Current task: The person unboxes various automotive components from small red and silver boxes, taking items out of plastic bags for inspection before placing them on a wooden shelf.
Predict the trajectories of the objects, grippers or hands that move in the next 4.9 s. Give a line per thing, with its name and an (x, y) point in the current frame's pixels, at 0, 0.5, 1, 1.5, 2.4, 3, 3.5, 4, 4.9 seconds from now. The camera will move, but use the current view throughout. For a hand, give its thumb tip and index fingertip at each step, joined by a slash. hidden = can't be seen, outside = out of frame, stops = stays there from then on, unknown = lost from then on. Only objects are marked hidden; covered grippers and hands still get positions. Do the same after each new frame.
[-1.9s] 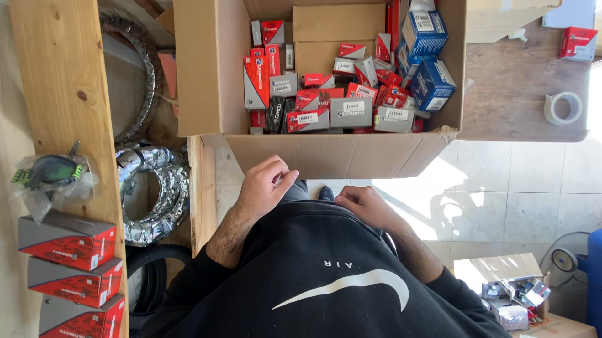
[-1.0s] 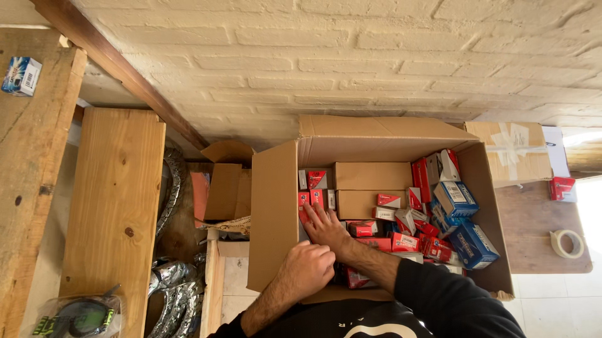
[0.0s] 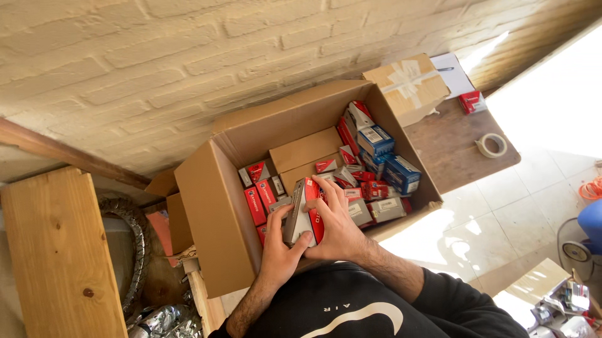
small red and silver box: (305, 212) (440, 262) (535, 293) (549, 248) (523, 143) (501, 114) (519, 120) (508, 134) (531, 141)
black ignition switch with wires: hidden hidden hidden hidden hidden hidden (495, 132) (478, 141) (523, 144)
left hand: (307, 234)/(292, 207) (435, 280)/(417, 240) (510, 299)/(498, 267) (517, 248)/(509, 220) (483, 162)/(484, 139) (529, 117)/(521, 104) (539, 127)/(542, 122) (533, 136)/(522, 123) (543, 158)/(523, 140)
right hand: (306, 245)/(306, 210) (457, 258)/(450, 225) (557, 290)/(555, 274) (574, 253)/(581, 240) (537, 137)/(537, 123) (520, 101)/(499, 107) (520, 144)/(499, 121) (501, 160)/(489, 136) (540, 163)/(509, 130)

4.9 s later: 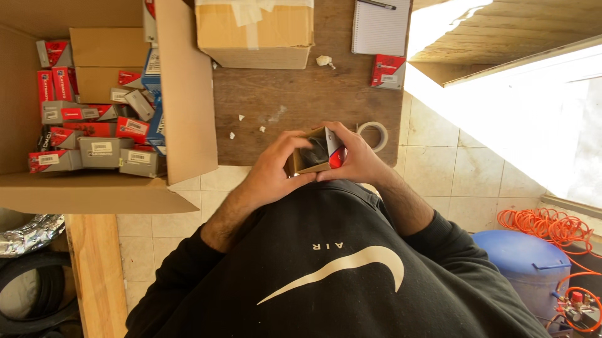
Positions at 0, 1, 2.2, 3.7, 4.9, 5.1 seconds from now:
small red and silver box: (320, 151) (318, 162) (306, 108) stops
clear plastic bag: hidden (299, 154) (290, 139) (294, 148) (291, 161) (289, 143)
black ignition switch with wires: (317, 149) (300, 155) (290, 138) (282, 143) (293, 160) (306, 149)
black-headed keys: hidden hidden hidden (334, 141) (332, 161) (346, 167)
left hand: (318, 177)/(311, 145) (291, 160)/(285, 158) (300, 152)/(285, 113) (285, 153)/(285, 131) (271, 133)/(273, 132) (252, 125)/(257, 126)
right hand: (316, 181)/(317, 125) (317, 184)/(313, 138) (329, 121)/(330, 112) (337, 134)/(339, 139) (309, 170)/(329, 160) (321, 173)/(341, 166)

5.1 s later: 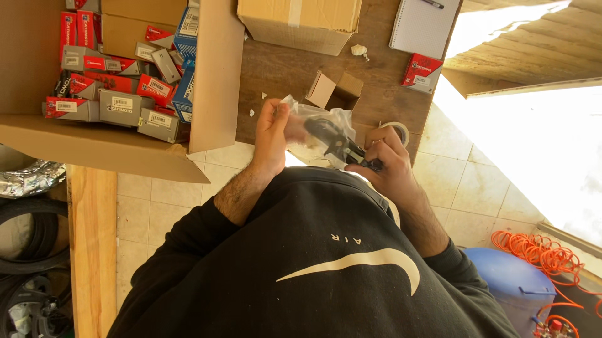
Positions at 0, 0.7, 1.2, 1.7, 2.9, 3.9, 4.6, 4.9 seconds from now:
clear plastic bag: (315, 130) (297, 122) (295, 107) stops
black ignition switch with wires: (334, 139) (368, 142) (335, 125) (337, 132) (331, 141) (321, 143) (319, 154) (326, 159)
black-headed keys: (373, 164) (411, 145) (370, 137) (360, 157) (400, 142) (368, 149) (370, 165) (368, 171)
left hand: (281, 106)/(285, 107) (287, 114)/(268, 102) (324, 135)/(320, 108) (345, 152)/(342, 115) (328, 168)/(325, 121) (315, 166)/(320, 121) (310, 131)/(320, 130) (321, 130)/(329, 140)
right hand: (345, 166)/(367, 162) (395, 136)/(403, 139) (363, 134)/(367, 136) (342, 153)/(353, 136) (391, 143)/(407, 136) (364, 146)/(371, 156) (351, 163)/(355, 154) (354, 175)/(363, 162)

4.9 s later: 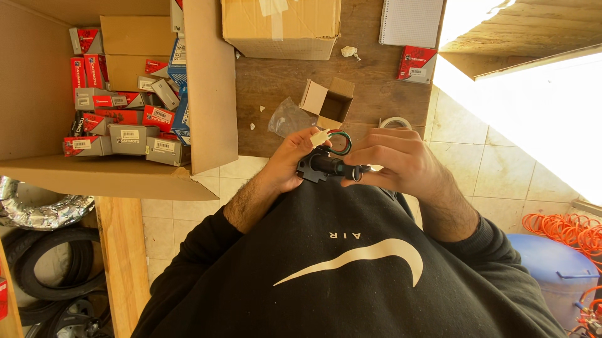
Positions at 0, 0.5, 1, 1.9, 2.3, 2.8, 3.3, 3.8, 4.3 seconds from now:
black ignition switch with wires: (321, 163) (320, 149) (322, 153) (324, 146) (321, 147) (319, 147) stops
black-headed keys: (355, 173) (364, 144) (373, 151) (370, 144) (372, 133) (370, 136) (371, 143) stops
left hand: (311, 136)/(322, 145) (306, 126)/(314, 129) (314, 131)/(319, 133) (322, 158)/(319, 132) (319, 159)/(311, 136) (311, 146)/(310, 139) (315, 152)/(313, 142) stops
right hand: (341, 178)/(349, 164) (348, 156)/(361, 131) (353, 146)/(363, 148) (364, 130)/(365, 146) (363, 133)/(369, 144) (360, 132)/(361, 149) (361, 149)/(366, 135) (364, 141)/(367, 145) (361, 142)/(369, 155)

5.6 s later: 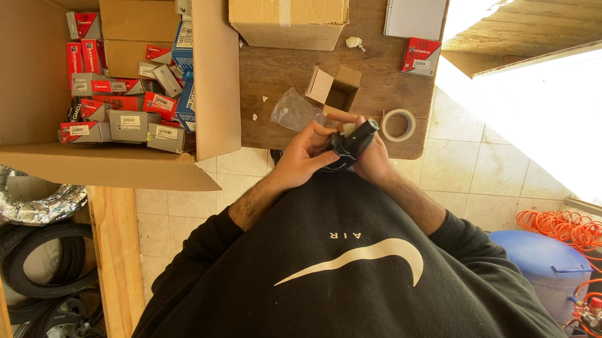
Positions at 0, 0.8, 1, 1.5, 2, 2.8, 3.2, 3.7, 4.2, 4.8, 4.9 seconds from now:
clear plastic bag: (295, 111) (295, 111) (295, 111) (295, 111) (295, 111) (295, 111) (295, 111) (311, 126) (304, 111) (309, 128) (313, 132)
black ignition switch with wires: (351, 145) (346, 142) (348, 136) (352, 136) (346, 150) (333, 148) (363, 134) (337, 154) (331, 144) (327, 139) (322, 139)
left hand: (339, 155)/(336, 134) (332, 142)/(331, 118) (335, 140)/(337, 118) (351, 154)/(355, 114) (339, 163)/(337, 146) (338, 158)/(319, 129) (317, 127)/(300, 131) (302, 134)/(297, 136) (321, 150)/(316, 154) (317, 148)/(314, 149) (313, 149)/(310, 149)
right hand: (356, 116)/(330, 113) (353, 128)/(349, 118) (340, 160)/(337, 139) (338, 139)/(342, 140) (353, 148)/(335, 151) (334, 156)/(331, 159) (372, 123)/(348, 130) (326, 151)/(325, 148) (322, 153)/(338, 106) (334, 144)/(330, 141) (331, 145)/(332, 144)

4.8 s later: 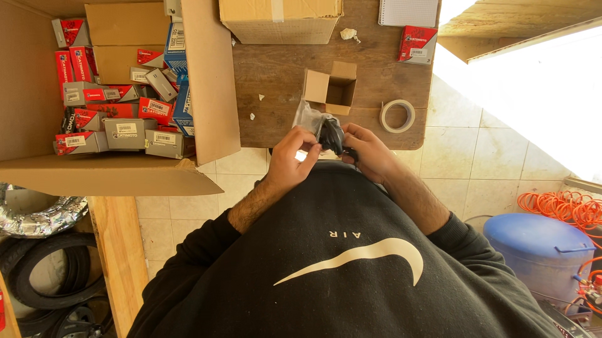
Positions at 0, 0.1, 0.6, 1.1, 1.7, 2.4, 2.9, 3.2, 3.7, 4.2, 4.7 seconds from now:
clear plastic bag: (313, 125) (317, 129) (308, 138) (298, 139) (310, 146) (299, 153) (307, 148) (317, 146) (318, 149) (325, 135) (324, 127)
black ignition switch with wires: (329, 134) (324, 134) (317, 144) (302, 134) (316, 147) (309, 143) (305, 136) (314, 133) (314, 141) (317, 130) (324, 126)
black-headed keys: (350, 153) (349, 153) (346, 151) (342, 150) hidden hidden (374, 135) (355, 112) (330, 133) (332, 130) (333, 139)
left hand: (320, 144)/(317, 145) (316, 145)/(313, 146) (313, 152)/(308, 155) (289, 137)/(285, 145) (298, 142)/(303, 141) (282, 130)/(311, 126) (291, 122)/(312, 131) (301, 119)/(322, 123) (304, 113)/(319, 109) (305, 103)/(327, 104) (303, 103)/(334, 104)
right hand: (336, 139)/(332, 136) (333, 140)/(335, 139) (326, 146)/(332, 144) (320, 130)/(320, 129) (322, 128)/(319, 138) (322, 157)/(323, 139) (352, 144)/(354, 133) (343, 120)/(345, 112) (332, 137)/(317, 137) (348, 131)/(343, 123) (335, 157)/(343, 155)

